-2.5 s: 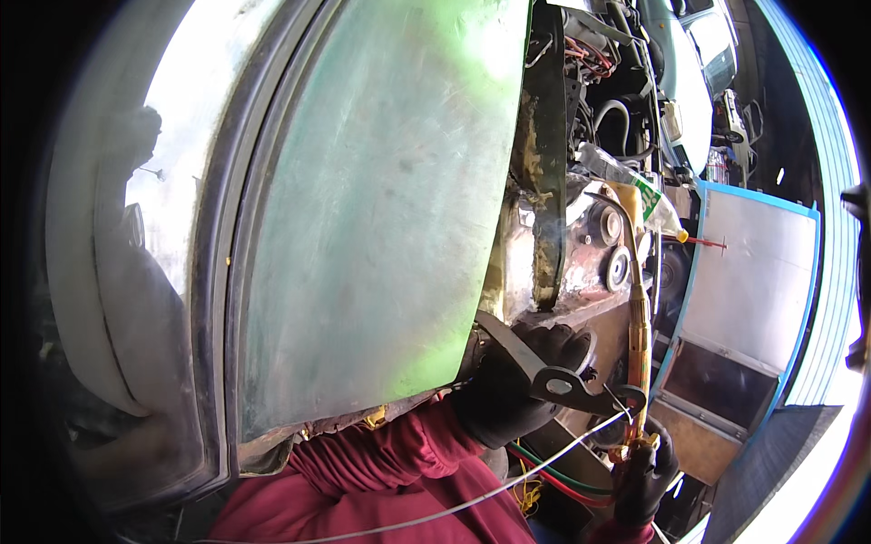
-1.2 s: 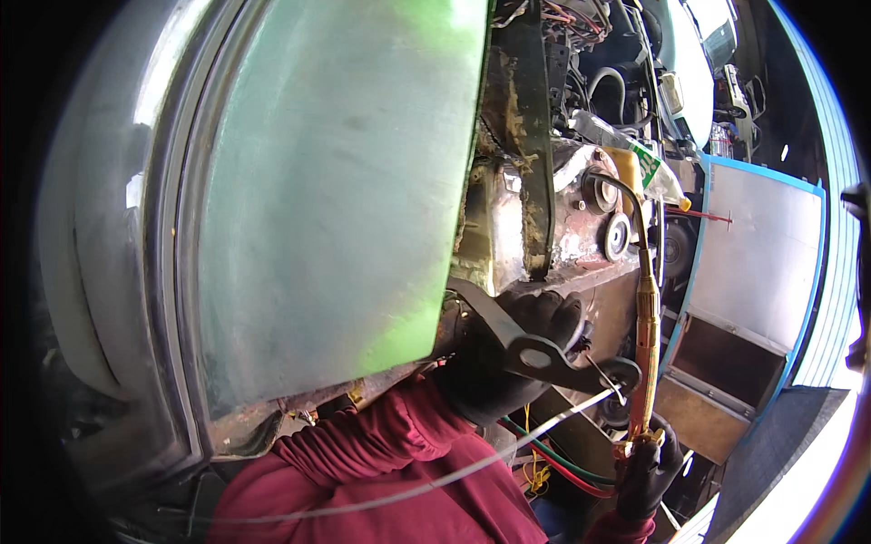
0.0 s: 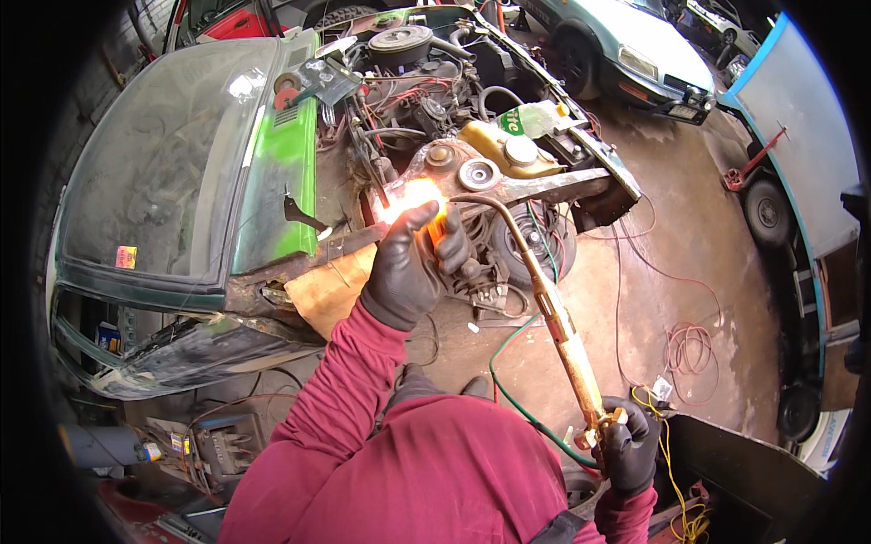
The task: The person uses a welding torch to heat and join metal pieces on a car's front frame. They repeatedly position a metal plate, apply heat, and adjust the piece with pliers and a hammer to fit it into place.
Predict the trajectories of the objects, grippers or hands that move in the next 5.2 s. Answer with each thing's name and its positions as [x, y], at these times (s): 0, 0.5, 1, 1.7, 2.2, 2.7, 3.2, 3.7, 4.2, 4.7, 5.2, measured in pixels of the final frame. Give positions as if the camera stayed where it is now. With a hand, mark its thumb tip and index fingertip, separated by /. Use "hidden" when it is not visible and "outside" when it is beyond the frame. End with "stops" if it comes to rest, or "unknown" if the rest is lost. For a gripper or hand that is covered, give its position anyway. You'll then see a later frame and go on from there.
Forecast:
brass welding torch: [555, 313] [609, 278] [636, 236] [442, 150] [413, 161] [377, 154] stops
orange lighter: [437, 228] [567, 342] [449, 301] hidden hidden hidden hidden hidden hidden hidden hidden
left hand: [420, 192]/[448, 224] [596, 367]/[584, 339] [461, 310]/[477, 269] [365, 210]/[369, 144] [363, 198]/[366, 148] [353, 195]/[355, 156] [361, 179]/[348, 149] stops
right hand: [614, 421]/[598, 408] [637, 399]/[621, 380] [612, 401]/[631, 390] [465, 274]/[538, 256] [418, 178]/[459, 137] [346, 138]/[368, 105] [337, 125]/[364, 94] [336, 124]/[359, 95] stops

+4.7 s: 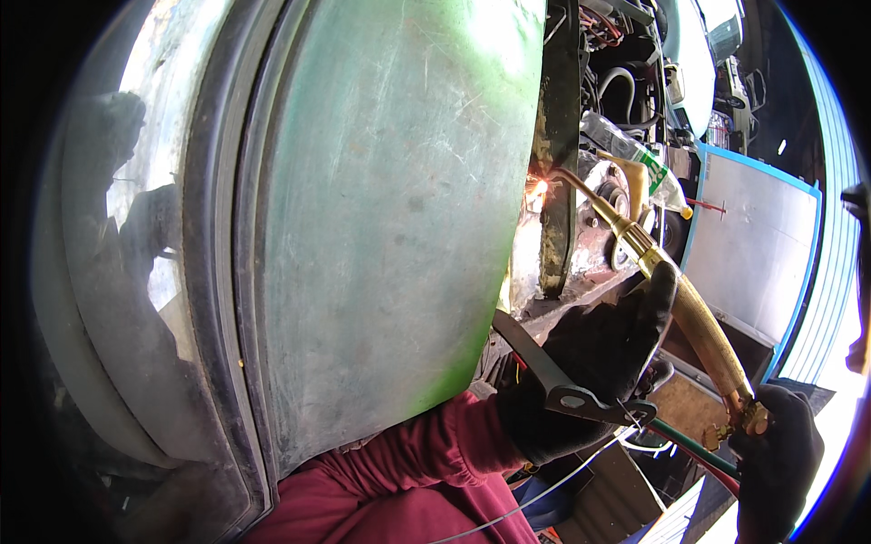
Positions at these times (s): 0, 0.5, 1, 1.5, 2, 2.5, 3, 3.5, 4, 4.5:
brass welding torch: [657, 264] [656, 265] [656, 264] [657, 265] [658, 266] [659, 267] [657, 267] [656, 268] [654, 269] [669, 323]
left hand: [657, 361]/[664, 265] [658, 363]/[666, 261] [651, 369]/[659, 262] [654, 365]/[664, 261] [650, 365]/[663, 265] [652, 366]/[661, 266] [653, 367]/[663, 265] [652, 368]/[660, 268] [648, 368]/[657, 269] [640, 383]/[684, 316]
right hand: [735, 437]/[755, 391] [739, 437]/[755, 390] [743, 434]/[757, 391] [740, 433]/[758, 392] [744, 442]/[769, 395] [742, 439]/[765, 395] [750, 430]/[758, 387] [745, 440]/[770, 398] [756, 424]/[760, 386] [682, 442]/[699, 415]

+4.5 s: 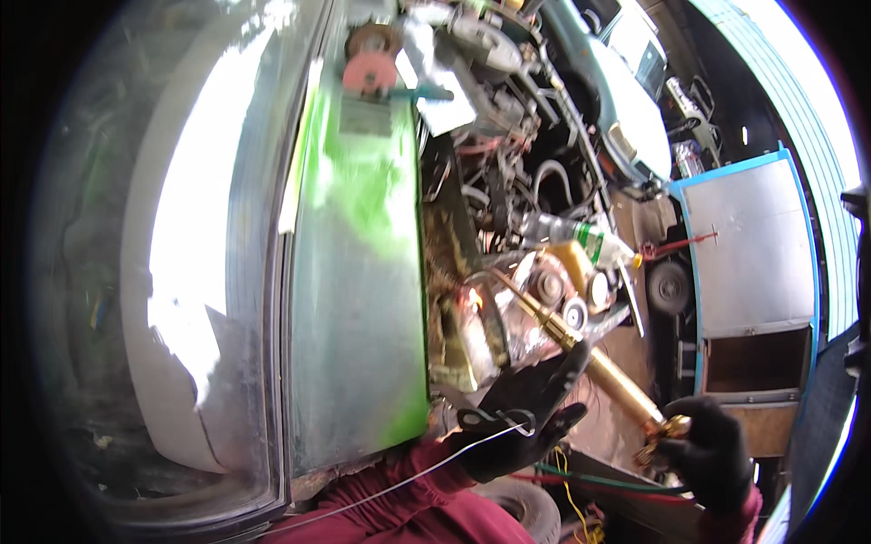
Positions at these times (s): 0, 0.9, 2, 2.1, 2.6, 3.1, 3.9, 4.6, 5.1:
brass welding torch: [582, 354] [583, 280] [542, 236] [545, 235] [558, 240] [587, 283] [590, 275] stops
rusty sheet metal scrap: hidden hidden hidden hidden hidden hidden hidden [438, 283] [494, 221]
left hand: [580, 410]/[581, 342] [552, 438]/[564, 406] [521, 496]/[505, 481] [526, 494]/[512, 479] [548, 500]/[542, 487] [496, 517]/[478, 503] unknown
right hand: [657, 450]/[668, 421] [608, 365]/[609, 352] [576, 292]/[587, 271] [574, 295]/[592, 271] [578, 311]/[599, 286] [601, 352]/[625, 330] [424, 338]/[420, 326] [435, 346]/[429, 334] [559, 243]/[546, 235]

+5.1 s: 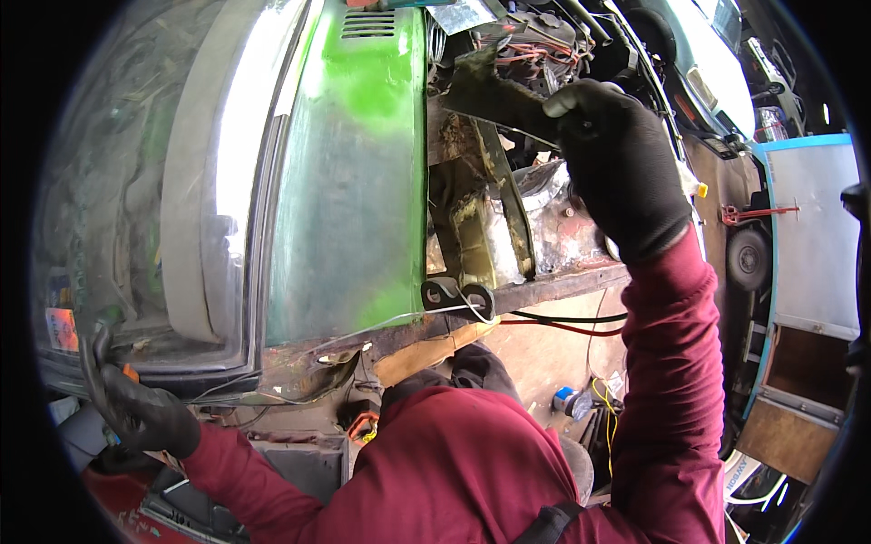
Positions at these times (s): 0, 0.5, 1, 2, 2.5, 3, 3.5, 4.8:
orange lighter: [131, 373] hidden hidden [90, 310] [112, 333] [123, 366] [127, 368] [115, 342]
rusty sheet metal scrap: [493, 95] [588, 301] [560, 395] hidden hidden hidden hidden hidden
left hand: [102, 375]/[88, 339] [95, 349]/[83, 324] [75, 284]/[62, 268] [89, 285]/[76, 265] [107, 310]/[82, 295] [112, 328]/[88, 311] [116, 327]/[90, 315] [104, 321]/[83, 310]
right hand: [572, 119]/[557, 111] [657, 343]/[652, 332] [582, 415]/[579, 406] [579, 385]/[573, 380] [441, 193]/[438, 178] [422, 196]/[426, 193] [428, 178]/[439, 179] [654, 120]/[645, 101]

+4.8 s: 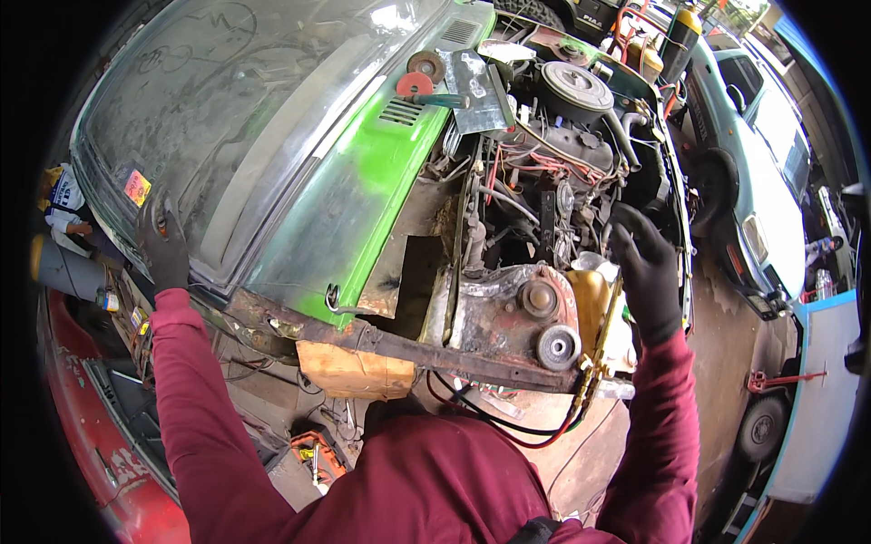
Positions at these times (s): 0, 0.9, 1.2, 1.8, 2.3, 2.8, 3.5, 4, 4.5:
orange lighter: [162, 226] [150, 242] [148, 244] [135, 244] [366, 428] [418, 360] [450, 379] [506, 340] hidden
shiny metal patch plate: [478, 92] [487, 85] [495, 76] [487, 240] [450, 268] [471, 295] [460, 293] [440, 298] [433, 266]
left hand: [164, 209]/[155, 192] [156, 220]/[151, 199] [157, 224]/[151, 204] [147, 232]/[142, 213] [401, 411]/[408, 384] [452, 349]/[469, 336] [447, 355]/[455, 326] [410, 352]/[428, 318] [417, 313]/[413, 274]
right hand: [616, 234]/[615, 216] [539, 97]/[535, 95] [542, 80]/[555, 82] [565, 305]/[562, 308] [494, 317]/[494, 324] [513, 354]/[511, 357] [447, 397]/[450, 349] [503, 354]/[494, 337] [452, 323]/[461, 316]

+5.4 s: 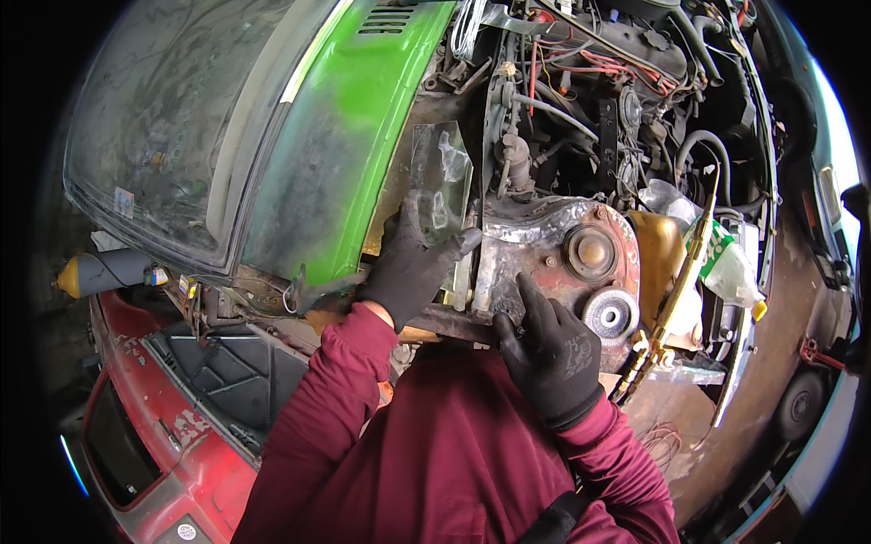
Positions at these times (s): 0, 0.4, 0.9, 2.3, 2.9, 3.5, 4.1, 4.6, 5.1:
orange lighter: hidden [537, 304] [533, 297] hidden hidden hidden hidden hidden [463, 162]
shiny metal patch plate: [441, 190] [448, 198] [440, 200] [414, 210] [460, 240] [469, 225] [457, 224] [453, 230] [447, 231]
left hand: [463, 243]/[443, 196] [433, 253]/[478, 232] [417, 249]/[436, 221] [473, 238]/[469, 233] [466, 367]/[465, 334] [488, 342]/[478, 335] [482, 336]/[474, 335] [476, 340]/[471, 334] [475, 336]/[464, 332]
right hand: [505, 320]/[524, 269] [517, 299]/[532, 256] [512, 297]/[525, 257] [461, 175]/[456, 167] [474, 180]/[466, 173] [469, 171]/[459, 158] [466, 151]/[450, 141] [483, 274]/[472, 254] [455, 167]/[440, 155]

